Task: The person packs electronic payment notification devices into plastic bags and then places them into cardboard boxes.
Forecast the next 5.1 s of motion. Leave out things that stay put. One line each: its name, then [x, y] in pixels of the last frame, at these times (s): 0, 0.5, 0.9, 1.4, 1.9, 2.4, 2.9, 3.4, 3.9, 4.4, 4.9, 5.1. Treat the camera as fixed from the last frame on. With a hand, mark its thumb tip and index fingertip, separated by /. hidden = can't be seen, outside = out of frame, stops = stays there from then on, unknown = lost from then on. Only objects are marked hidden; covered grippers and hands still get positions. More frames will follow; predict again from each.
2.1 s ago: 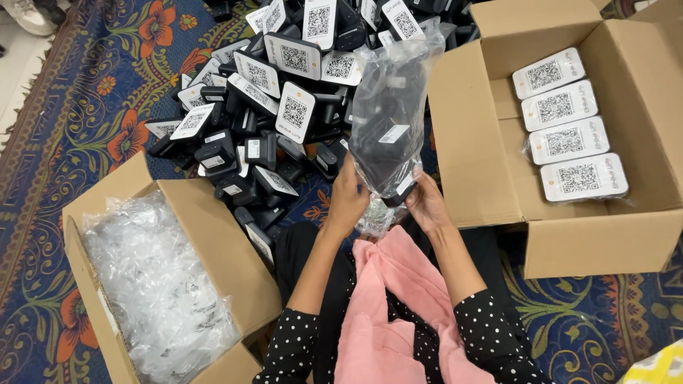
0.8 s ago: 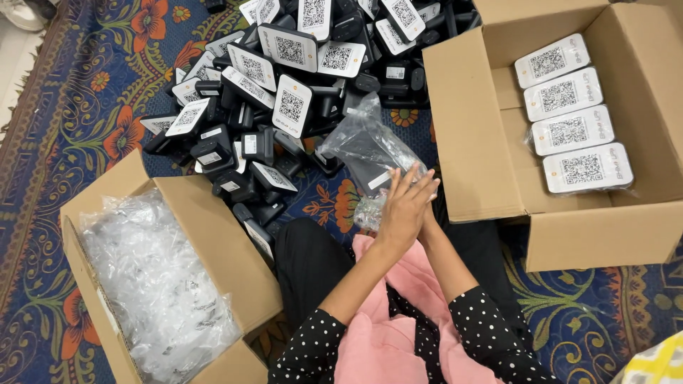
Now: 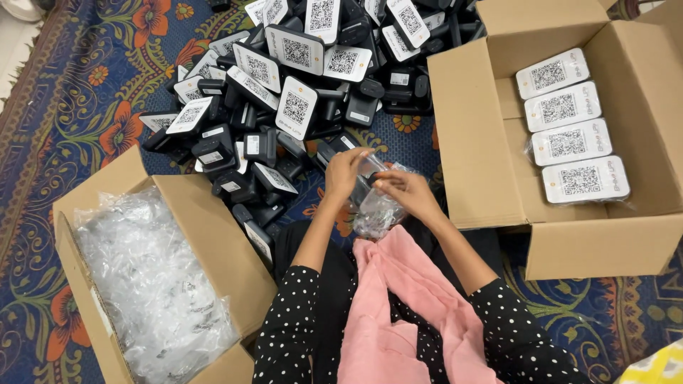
black QR payment speaker: [368, 183] [359, 181] [356, 186] [358, 183] [367, 181] [358, 169] [474, 93] [577, 82] [548, 82] [538, 81] [517, 70] [517, 70]
clear plastic bag: [370, 176] [358, 171] [349, 178] [353, 178] [368, 174] [361, 168] [478, 90] [580, 82] [551, 81] [542, 79] [521, 70] [521, 70]
left hand: [366, 153]/[371, 150] [333, 154]/[334, 149] [342, 169]/[336, 162] [342, 174]/[327, 167] [366, 173]/[360, 160] [337, 160]/[330, 160] [422, 113]/[431, 110] [532, 115]/[525, 89] [529, 131]/[535, 105] [431, 163]/[440, 136] [360, 198]/[350, 192] [359, 203]/[349, 198]
right hand: [378, 185]/[374, 181] [373, 201]/[375, 143] [346, 166]/[344, 149] [357, 180]/[332, 161] [366, 180]/[358, 149] [384, 170]/[393, 159] [472, 114]/[505, 87] [553, 105]/[586, 94] [538, 103]/[566, 93] [504, 105]/[549, 86] [402, 189]/[414, 173] [398, 177]/[406, 173]

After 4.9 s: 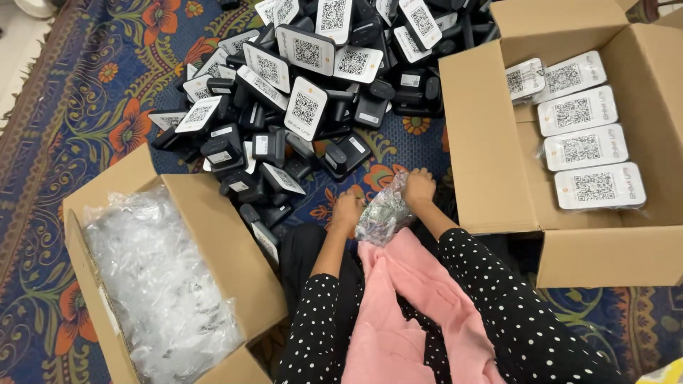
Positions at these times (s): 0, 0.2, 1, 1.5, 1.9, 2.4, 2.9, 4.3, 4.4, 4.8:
clear plastic bag: [384, 211] [384, 210] [367, 175] [390, 186] [400, 191] [399, 191] [391, 192] [362, 170] [357, 166] [366, 177]
left hand: [362, 200]/[353, 194] [362, 205]/[352, 200] [332, 174]/[349, 174] [359, 183]/[365, 179] [370, 190]/[376, 189] [346, 178]/[361, 175] [351, 182]/[363, 180] [315, 177]/[323, 170] [312, 173]/[320, 165] [345, 172]/[312, 161]
right hand: [405, 192]/[418, 177] [402, 180]/[409, 176] [403, 173]/[402, 175] [396, 184]/[384, 173] [393, 183]/[381, 168] [382, 197]/[375, 169] [380, 176]/[380, 153] [424, 154]/[401, 144] [427, 153]/[396, 145] [396, 171]/[389, 156]

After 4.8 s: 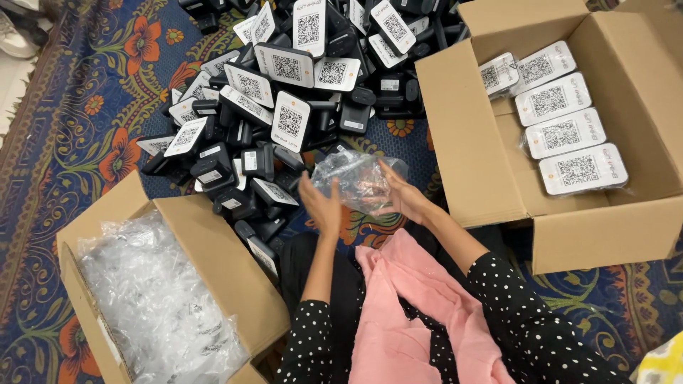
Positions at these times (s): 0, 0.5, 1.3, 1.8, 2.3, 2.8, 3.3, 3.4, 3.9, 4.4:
clear plastic bag: [357, 180] [346, 170] [306, 175] [326, 187] [334, 180] [334, 174] [311, 178] [314, 163] [323, 153] [350, 178]
black QR payment speaker: [333, 159] hidden hidden [356, 179] [400, 142] [371, 193] [364, 191] [357, 180] [336, 168] [350, 187]
left hand: [337, 179]/[303, 172] [325, 177]/[325, 166] [278, 173]/[281, 155] [302, 181]/[301, 157] [314, 170]/[318, 150] [335, 166]/[342, 140] [353, 189]/[367, 158] [358, 194]/[374, 164] [358, 217]/[380, 186] [342, 186]/[355, 160]
right hand: [386, 172]/[378, 159] [392, 162]/[371, 175] [332, 177]/[328, 157] [356, 203]/[372, 174] [424, 149]/[407, 144] [395, 189]/[385, 188] [378, 191]/[371, 184] [376, 180]/[368, 172] [363, 177]/[354, 162] [351, 173]/[345, 169]

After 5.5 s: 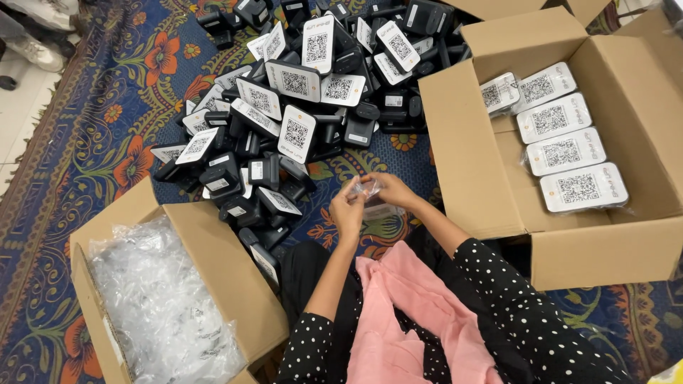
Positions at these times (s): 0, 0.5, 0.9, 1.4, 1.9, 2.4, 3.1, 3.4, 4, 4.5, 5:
clear plastic bag: [376, 203] [385, 199] [382, 205] [390, 162] [524, 119] [512, 147] [513, 145] [513, 138] stops
black QR payment speaker: [379, 210] [383, 204] [379, 207] [385, 165] [521, 119] [508, 148] [509, 146] [510, 138] stops
left hand: [365, 191]/[353, 175] [365, 190]/[366, 186] [371, 203]/[367, 196] [357, 171]/[366, 167] [489, 148]/[496, 152] [506, 182]/[508, 164] [513, 177]/[497, 149] [396, 195]/[376, 174] [188, 256]/[168, 249] [193, 249]/[183, 240] [216, 195]/[209, 195]
right hand: [367, 192]/[361, 178] [378, 184]/[374, 180] [384, 188]/[388, 180] [427, 162]/[411, 158] [509, 134]/[545, 120] [492, 168]/[523, 157] [493, 158]/[495, 164] [441, 140]/[460, 118] [202, 266]/[189, 253] [211, 287]/[211, 279] [261, 260]/[253, 245]

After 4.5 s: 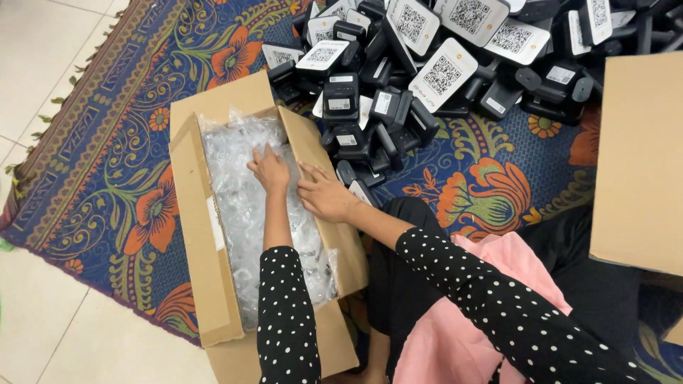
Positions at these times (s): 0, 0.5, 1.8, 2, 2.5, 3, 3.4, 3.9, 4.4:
clear plastic bag: hidden [330, 90] [474, 163] [476, 164] [513, 170] [531, 163] [544, 171] [524, 193] [469, 176]
left hand: [276, 157]/[267, 145] [360, 110]/[355, 108] [430, 131]/[426, 125] [431, 136]/[424, 128] [474, 155]/[462, 134] [536, 200]/[543, 188] [585, 254]/[596, 238] [491, 130]/[478, 135] [422, 114]/[417, 115]
right hand: [303, 203]/[301, 195] [364, 195]/[360, 176] [533, 182]/[522, 183] [544, 186]/[528, 178] [537, 193]/[531, 168] [558, 177]/[530, 149] [565, 138]/[544, 106] [563, 150]/[496, 138] [525, 191]/[520, 155]

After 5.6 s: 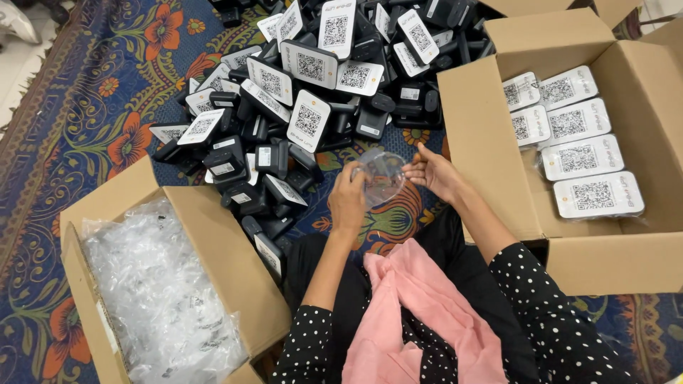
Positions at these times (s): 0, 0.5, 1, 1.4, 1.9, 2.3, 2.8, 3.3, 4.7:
clear plastic bag: [380, 177] [333, 190] [323, 184] [334, 184] [347, 181] [341, 173] [360, 181] [367, 166] [361, 181]
black QR payment speaker: [308, 121] [309, 121] [314, 121] [377, 174] [387, 182] [372, 189] [405, 150] [397, 192] [364, 202]
left hand: [358, 185]/[365, 176] [308, 195]/[313, 174] [300, 190]/[302, 170] [317, 184]/[317, 168] [333, 182]/[329, 165] [329, 180]/[323, 158] [337, 174]/[345, 146] [365, 191]/[374, 160] [352, 187]/[346, 173]
right hand: [423, 148]/[412, 165] [316, 142]/[319, 145] [329, 137]/[331, 140] [377, 190]/[377, 186] [391, 188]/[412, 165] [380, 191]/[383, 176] [424, 148]/[406, 141] [403, 179]/[395, 177] [365, 168]/[360, 151]

